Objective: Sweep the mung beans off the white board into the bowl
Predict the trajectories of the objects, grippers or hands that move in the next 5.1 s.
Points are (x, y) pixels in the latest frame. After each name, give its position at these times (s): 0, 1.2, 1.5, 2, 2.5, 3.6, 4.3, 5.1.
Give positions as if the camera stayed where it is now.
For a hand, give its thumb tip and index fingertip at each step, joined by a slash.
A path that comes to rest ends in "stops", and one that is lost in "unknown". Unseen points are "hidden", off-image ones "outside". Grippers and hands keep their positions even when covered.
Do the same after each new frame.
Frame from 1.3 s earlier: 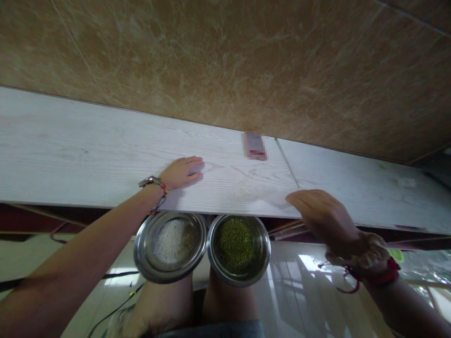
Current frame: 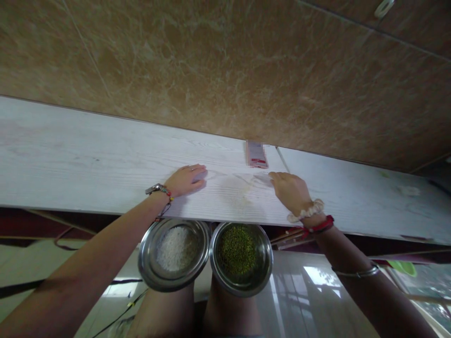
clear plastic scraper: (263, 180) (234, 185) (224, 182) (243, 193) hidden (224, 191) (249, 204) (233, 198)
small pile of white rice grains: (248, 198) (248, 198) (248, 198) (248, 198) (248, 198) (206, 193) stops
left hand: (204, 181)/(207, 173) (201, 180)/(204, 171) (201, 179)/(203, 170) (199, 178)/(202, 169) (182, 179)/(188, 171) (170, 177)/(175, 169) stops
right hand: (275, 181)/(269, 181) (252, 186)/(241, 188) (238, 179)/(228, 181) (261, 187)/(250, 191) unknown

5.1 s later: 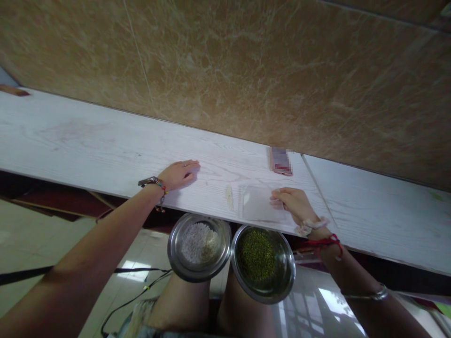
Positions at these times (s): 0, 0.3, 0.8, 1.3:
clear plastic scraper: (256, 202) (250, 197) (245, 165) (221, 194)
small pile of white rice grains: (229, 196) (229, 196) (229, 196) (219, 200)
left hand: (194, 174)/(199, 168) (192, 173)/(197, 166) (190, 172)/(192, 161) (190, 171)/(192, 162)
right hand: (268, 194)/(271, 195) (260, 185)/(261, 186) (248, 156)/(251, 158) (230, 176)/(226, 180)

